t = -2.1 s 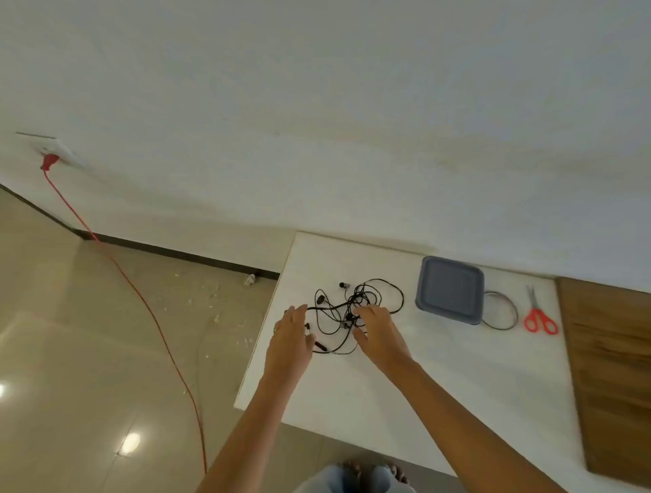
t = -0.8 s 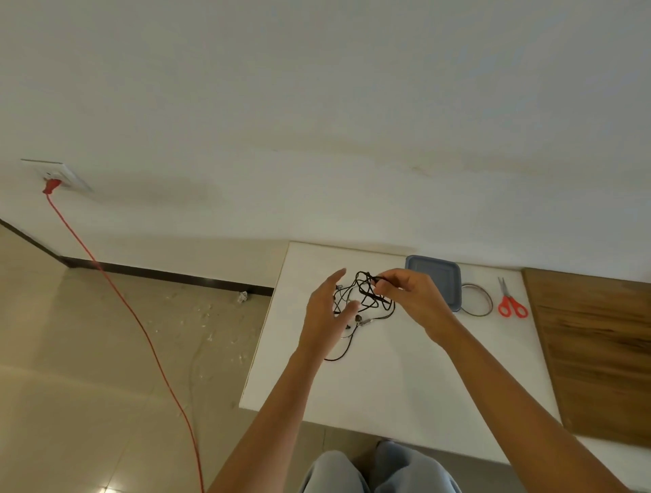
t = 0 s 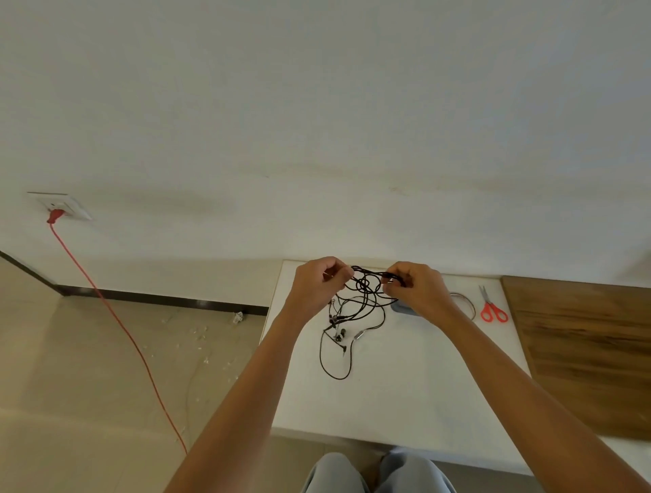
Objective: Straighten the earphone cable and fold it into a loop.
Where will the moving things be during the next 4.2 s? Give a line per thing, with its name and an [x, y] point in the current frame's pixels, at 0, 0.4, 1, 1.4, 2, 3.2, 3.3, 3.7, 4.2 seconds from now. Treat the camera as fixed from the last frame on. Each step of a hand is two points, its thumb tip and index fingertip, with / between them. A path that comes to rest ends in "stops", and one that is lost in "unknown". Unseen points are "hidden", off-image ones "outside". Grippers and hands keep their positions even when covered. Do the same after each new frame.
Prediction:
black earphones with silver remote: [364, 287] [359, 285] [377, 284] [354, 307] [368, 304] [374, 296] [377, 292] [386, 272] [378, 281]
thin all-black earphones: [341, 330] [343, 325] [358, 325] [353, 343] [353, 343] [358, 340] [357, 335] [359, 320] [360, 329]
left hand: [351, 270]/[349, 275] [319, 258]/[323, 263] [317, 265]/[323, 269] [347, 262]/[351, 270] [303, 247]/[311, 251] [367, 269]/[366, 279] [360, 265]/[366, 275] [358, 261]/[353, 271] [370, 269]/[367, 276]
right hand: [386, 286]/[385, 283] [422, 279]/[418, 277] [444, 282]/[444, 275] [388, 304]/[394, 282] [384, 305]/[381, 300] [388, 284]/[386, 282] [394, 280]/[392, 279] [411, 269]/[409, 264] [385, 278]/[378, 267]

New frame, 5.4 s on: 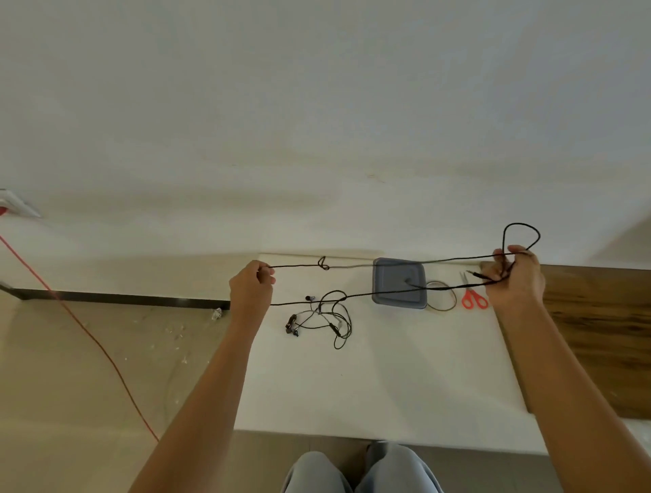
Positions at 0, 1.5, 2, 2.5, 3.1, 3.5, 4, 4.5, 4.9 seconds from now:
black earphones with silver remote: [407, 285] [373, 313] [340, 295] [372, 301] [424, 197] [429, 228] [377, 301] stops
left hand: [257, 272]/[269, 274] [303, 235]/[314, 240] [292, 242]/[288, 238] [344, 296]/[351, 287] [333, 278]/[334, 284] [337, 280]/[333, 271] [355, 294]/[343, 274] [340, 288]/[342, 273] [367, 277]/[368, 267]
right hand: [509, 266]/[513, 252] [325, 315]/[320, 299] [345, 291]/[340, 294] [364, 265]/[353, 271] [470, 171]/[458, 169] [471, 214]/[457, 218] [348, 292]/[349, 279] [368, 273]/[367, 270] [366, 277]/[365, 274]

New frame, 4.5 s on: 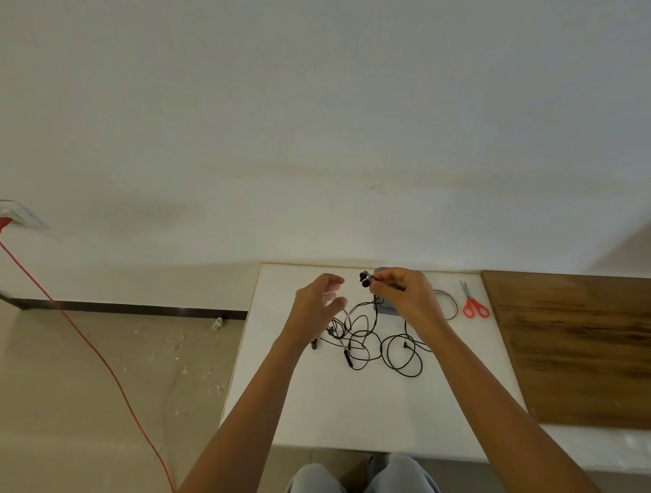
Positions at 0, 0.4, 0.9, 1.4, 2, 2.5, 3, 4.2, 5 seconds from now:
black earphones with silver remote: [387, 310] [385, 311] [413, 321] [416, 330] [384, 319] [386, 305] [401, 306] [417, 275] [410, 272]
left hand: [343, 298]/[344, 283] [369, 288]/[370, 277] [333, 297]/[334, 295] [370, 292]/[383, 303] [341, 322]/[344, 343] [326, 307]/[338, 324] [288, 341]/[300, 356] [326, 309]/[320, 289] [275, 239]/[279, 261]
right hand: [370, 283]/[369, 280] [368, 287]/[367, 284] [397, 287]/[393, 290] [381, 299]/[384, 294] [390, 313]/[391, 316] [402, 309]/[405, 308] [470, 287]/[500, 283] [425, 189]/[415, 184] [410, 270]/[390, 262]

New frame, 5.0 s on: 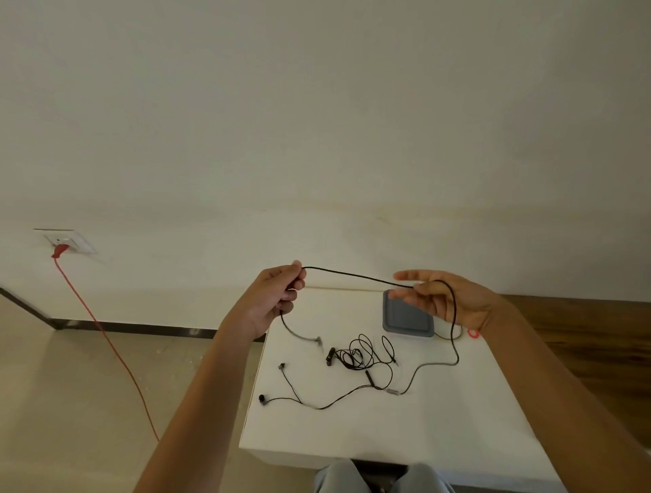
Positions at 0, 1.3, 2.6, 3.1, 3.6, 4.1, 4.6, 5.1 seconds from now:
black earphones with silver remote: [412, 288] [330, 341] [388, 317] [387, 304] [393, 325] [386, 324] [372, 301] [351, 295]
left hand: [301, 260]/[304, 278] [317, 324]/[323, 340] [384, 307]/[385, 316] [321, 299]/[327, 307] [397, 314]/[396, 317] [388, 311]/[376, 318] [362, 287]/[353, 296] [324, 274]/[320, 282]
right hand: [413, 287]/[395, 280] [357, 320]/[358, 332] [378, 309]/[386, 297] [429, 307]/[426, 313] [392, 316]/[391, 323] [391, 317]/[392, 329] [392, 313]/[390, 319] [411, 323]/[407, 327]

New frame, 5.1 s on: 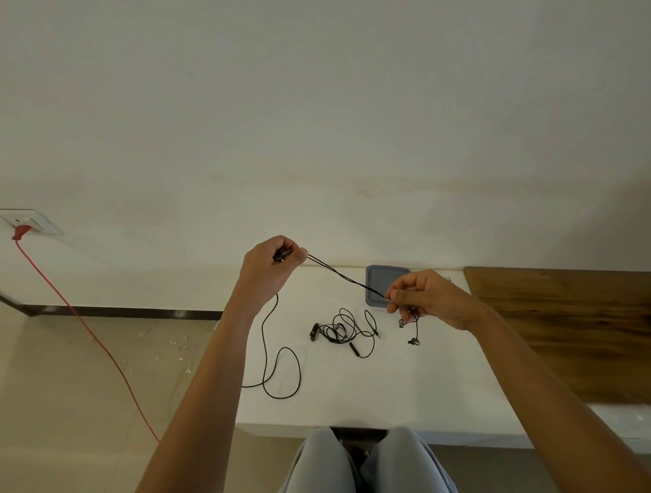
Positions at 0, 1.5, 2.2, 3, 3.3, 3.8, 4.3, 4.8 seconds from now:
black earphones with silver remote: [331, 269] [324, 278] [351, 306] [396, 294] [442, 301] [427, 325] [415, 328] [424, 335]
left hand: [303, 248]/[299, 257] [291, 272]/[289, 278] [339, 281]/[341, 297] [357, 296]/[359, 315] [327, 297]/[333, 315] [348, 303]/[352, 319] [348, 300]/[359, 317] [346, 292]/[358, 305]
right hand: [391, 295]/[387, 300] [442, 279]/[433, 278] [460, 333]/[449, 328] [421, 288]/[410, 293] [521, 310]/[506, 305] [455, 311]/[455, 294] [416, 286]/[406, 287] [432, 279]/[426, 257]

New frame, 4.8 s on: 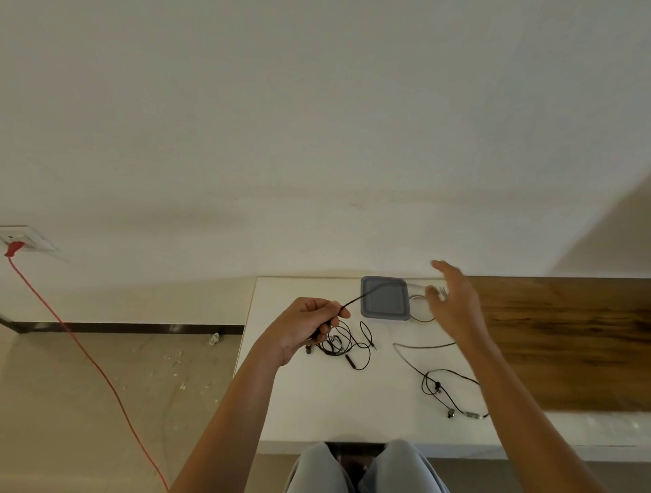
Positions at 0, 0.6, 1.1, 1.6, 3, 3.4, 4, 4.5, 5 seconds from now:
black earphones with silver remote: [417, 346] [384, 346] [379, 344] [373, 331] [368, 316] [358, 325] [354, 324] [368, 319] [356, 321]
left hand: [340, 304]/[352, 317] [351, 301]/[363, 317] [361, 308]/[376, 309] [359, 301]/[372, 303] [351, 300]/[367, 307] [343, 292]/[356, 292] [350, 296]/[358, 305] [359, 305]/[375, 315] [343, 291]/[355, 295]
right hand: [424, 290]/[418, 268] [377, 297]/[367, 295] [373, 307]/[363, 306] [368, 304]/[356, 296] [363, 284]/[358, 288] [369, 315]/[356, 323] [363, 339]/[365, 349] [369, 272]/[366, 279] [364, 322]/[352, 332]

